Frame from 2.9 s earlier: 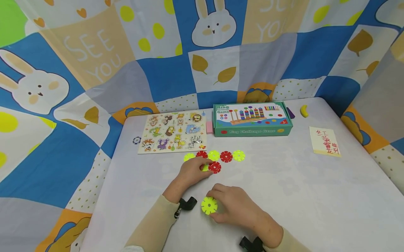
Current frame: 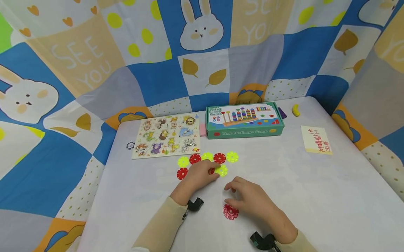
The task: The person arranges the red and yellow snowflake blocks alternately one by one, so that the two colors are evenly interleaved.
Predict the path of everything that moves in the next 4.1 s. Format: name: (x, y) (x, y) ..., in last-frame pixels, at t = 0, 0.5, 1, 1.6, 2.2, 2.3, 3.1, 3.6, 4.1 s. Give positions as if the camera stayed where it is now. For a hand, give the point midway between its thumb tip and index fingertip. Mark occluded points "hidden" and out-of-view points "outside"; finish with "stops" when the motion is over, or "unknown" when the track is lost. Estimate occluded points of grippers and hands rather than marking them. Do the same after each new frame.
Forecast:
red snowflake block: (230, 211) (231, 210) (231, 210) (229, 211) (228, 210) (228, 205) (234, 171) stops
right hand: (227, 198) (230, 214) (231, 214) (228, 215) (227, 214) (227, 210) (233, 173) (237, 174) (238, 173)

